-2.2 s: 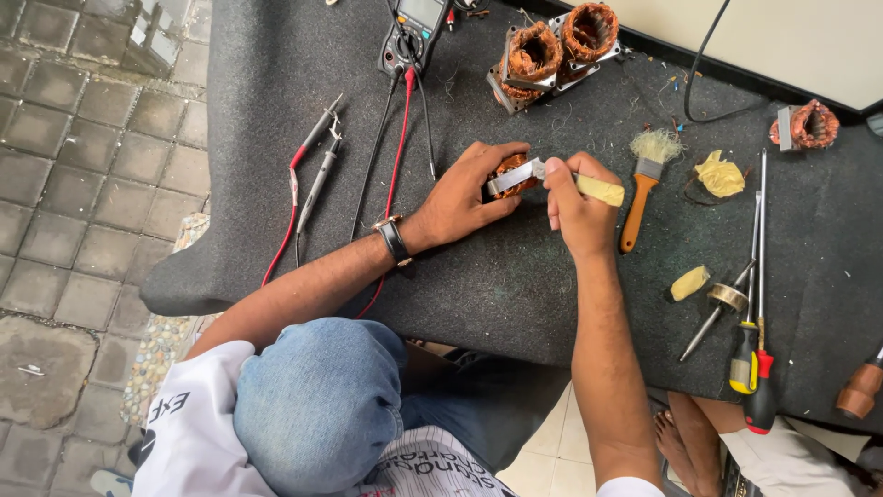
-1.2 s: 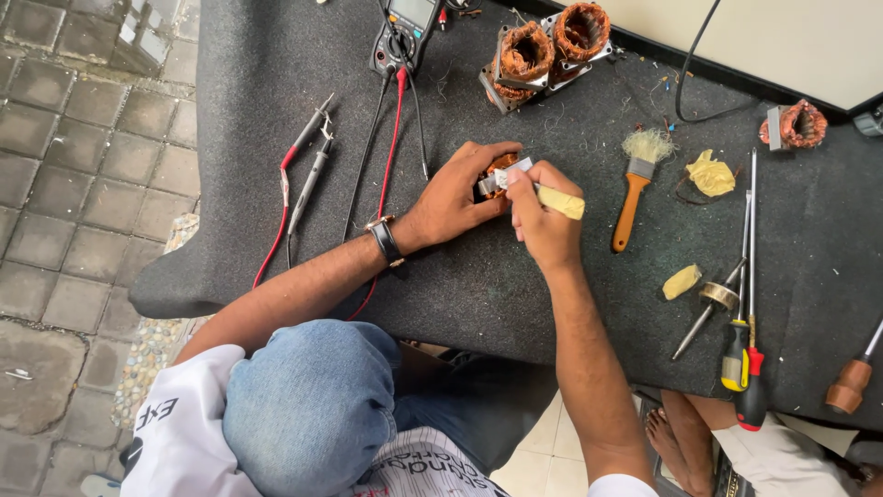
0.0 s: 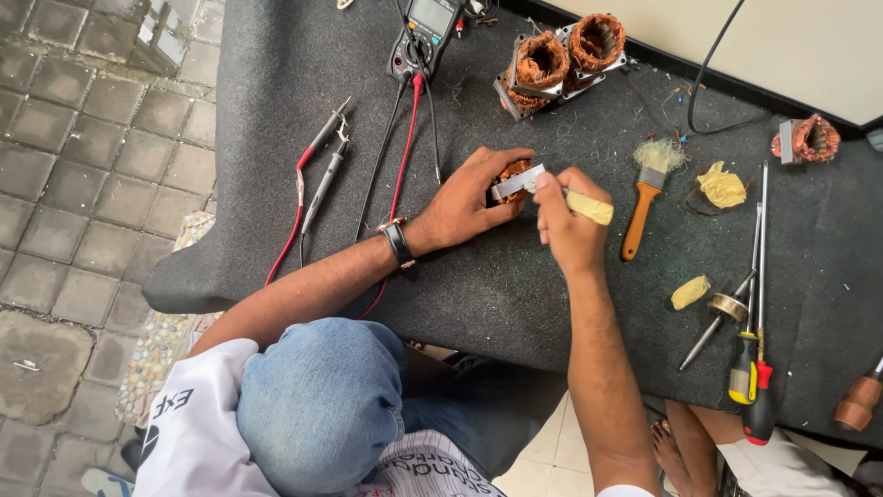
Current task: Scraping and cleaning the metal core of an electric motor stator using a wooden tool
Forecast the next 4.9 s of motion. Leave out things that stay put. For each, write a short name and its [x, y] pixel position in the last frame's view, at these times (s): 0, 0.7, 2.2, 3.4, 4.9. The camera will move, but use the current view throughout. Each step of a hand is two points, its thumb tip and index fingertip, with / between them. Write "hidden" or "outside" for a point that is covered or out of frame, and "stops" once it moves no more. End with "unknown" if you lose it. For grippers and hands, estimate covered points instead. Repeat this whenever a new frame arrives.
scraper blade with pale yellow handle: [573, 200] [557, 206] [550, 210] [546, 209] [563, 202]
right hand: [544, 179]/[537, 201] [529, 183]/[527, 207] [521, 186]/[519, 210] [519, 185]/[517, 212] [537, 177]/[531, 202]

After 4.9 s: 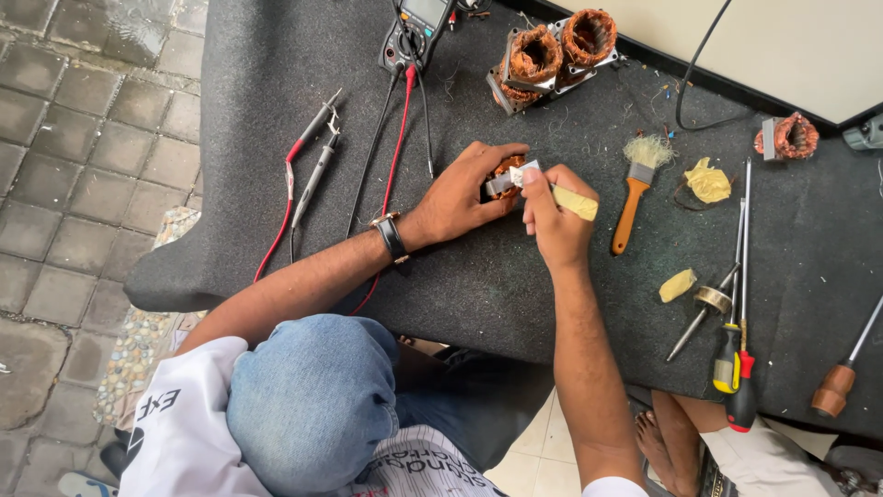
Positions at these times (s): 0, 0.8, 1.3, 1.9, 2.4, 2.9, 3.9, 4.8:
scraper blade with pale yellow handle: [557, 195] [553, 195] [570, 191] [554, 195] [535, 203] [539, 200] [575, 188] [570, 192]
right hand: [531, 169]/[525, 195] [527, 169]/[520, 194] [546, 162]/[537, 186] [528, 170]/[522, 195] [509, 176]/[508, 203] [512, 173]/[510, 200] [555, 158]/[542, 185] [546, 166]/[539, 192]

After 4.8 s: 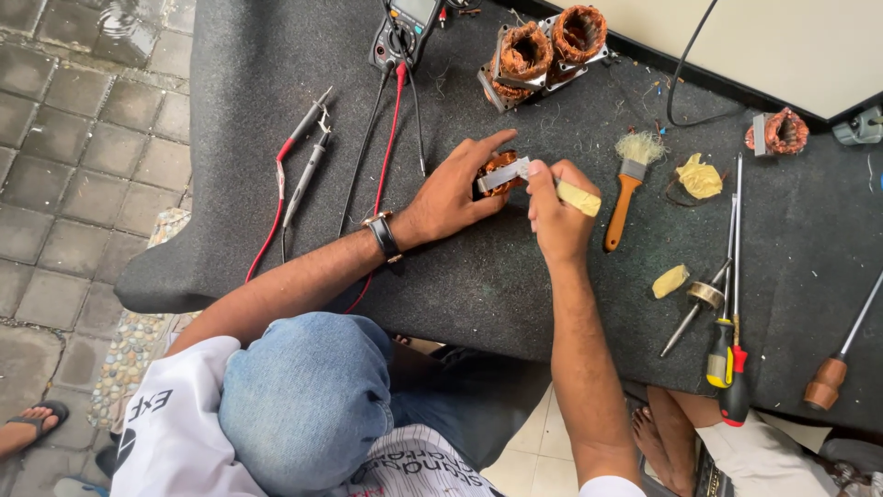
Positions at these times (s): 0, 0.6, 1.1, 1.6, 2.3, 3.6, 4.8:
scraper blade with pale yellow handle: [561, 189] [525, 206] [532, 199] [558, 188] [539, 197] [563, 191] [551, 196]
right hand: [538, 164]/[531, 189] [494, 186]/[496, 210] [502, 176]/[501, 202] [533, 161]/[525, 188] [512, 170]/[506, 198] [538, 163]/[529, 190] [519, 168]/[514, 196]

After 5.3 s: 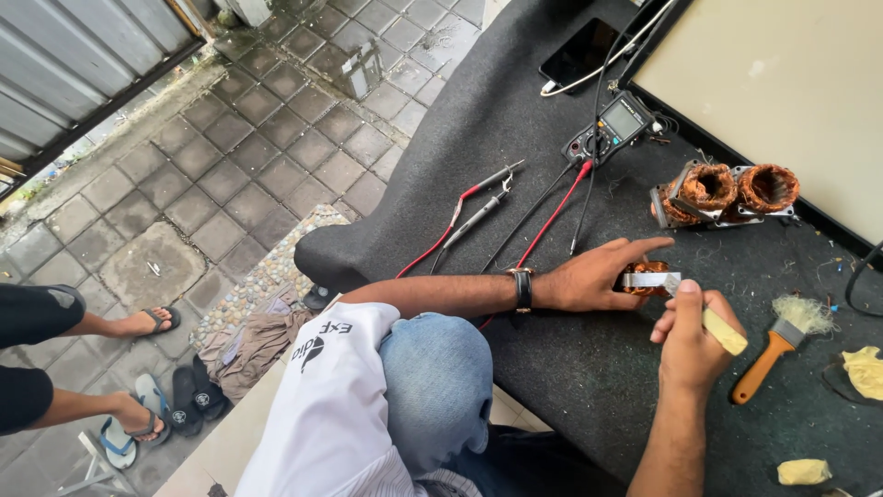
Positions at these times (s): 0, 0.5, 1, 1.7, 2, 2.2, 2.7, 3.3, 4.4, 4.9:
copper-wound motor stator: [647, 279] [648, 279] [647, 278] [649, 280] [648, 280] [648, 278] [648, 278] [648, 279] [647, 280] [663, 298]
scraper blade with pale yellow handle: [709, 319] [703, 321] [684, 317] [711, 321] [687, 318] [703, 320] [680, 317] [692, 317] [722, 325] [751, 334]
left hand: [644, 303]/[671, 242] [639, 301]/[672, 242] [639, 306]/[670, 241] [642, 304]/[670, 241] [640, 305]/[671, 240] [644, 303]/[671, 239] [639, 306]/[672, 240] [638, 306]/[670, 239] [656, 292]/[687, 251] [633, 325]/[685, 264]
right hand: [691, 282]/[672, 307] [682, 283]/[666, 309] [664, 281]/[647, 305] [692, 285]/[671, 306] [666, 281]/[650, 304] [684, 284]/[664, 305] [659, 282]/[643, 304] [668, 280]/[652, 305] [706, 290]/[681, 310] [746, 296]/[715, 313]

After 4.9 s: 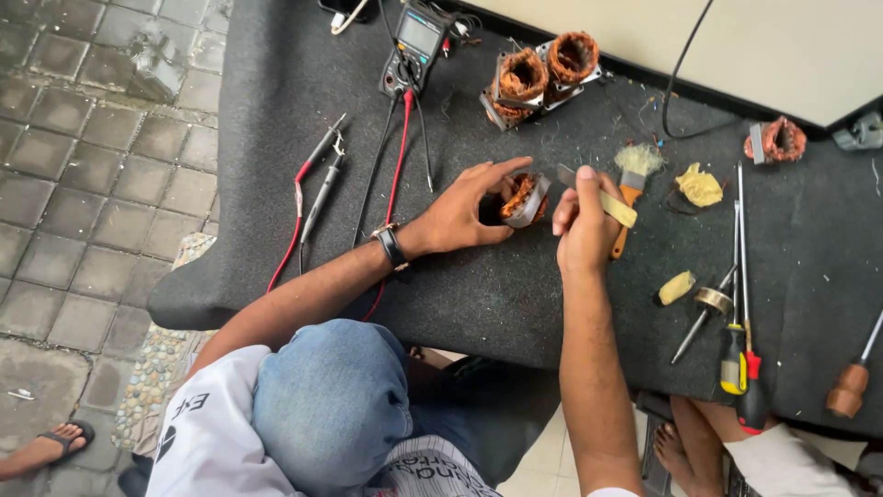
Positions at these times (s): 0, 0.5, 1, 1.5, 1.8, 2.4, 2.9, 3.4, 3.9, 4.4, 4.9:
scraper blade with pale yellow handle: [603, 200] [575, 200] [569, 202] [547, 215] [556, 211] [577, 204] [558, 211] [546, 215] [574, 205] [574, 205] [551, 213]
right hand: [587, 168]/[570, 194] [549, 175]/[540, 205] [543, 182]/[538, 210] [522, 193]/[522, 223] [529, 192]/[528, 220] [551, 180]/[545, 207] [531, 190]/[528, 217] [518, 193]/[521, 221] [545, 184]/[542, 208] [548, 184]/[544, 209] [523, 192]/[524, 220]

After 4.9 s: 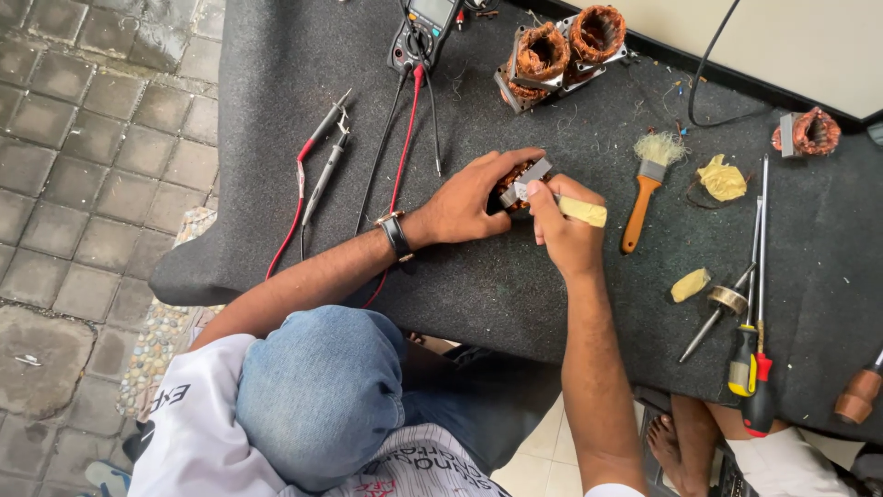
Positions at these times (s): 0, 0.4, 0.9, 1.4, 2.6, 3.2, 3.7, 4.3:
scraper blade with pale yellow handle: [563, 204] [559, 206] [579, 200] [587, 199] [578, 203] [570, 203] [559, 219] [603, 187]
left hand: [508, 220]/[546, 146] [508, 218]/[546, 146] [505, 218]/[544, 147] [507, 219]/[545, 148] [507, 218]/[546, 146] [507, 220]/[546, 148] [504, 219]/[543, 131] outside
right hand: [534, 181]/[534, 211] [529, 183]/[531, 213] [550, 179]/[546, 207] [558, 176]/[552, 203] [550, 179]/[544, 205] [541, 183]/[538, 210] [525, 201]/[532, 233] [581, 160]/[572, 196]

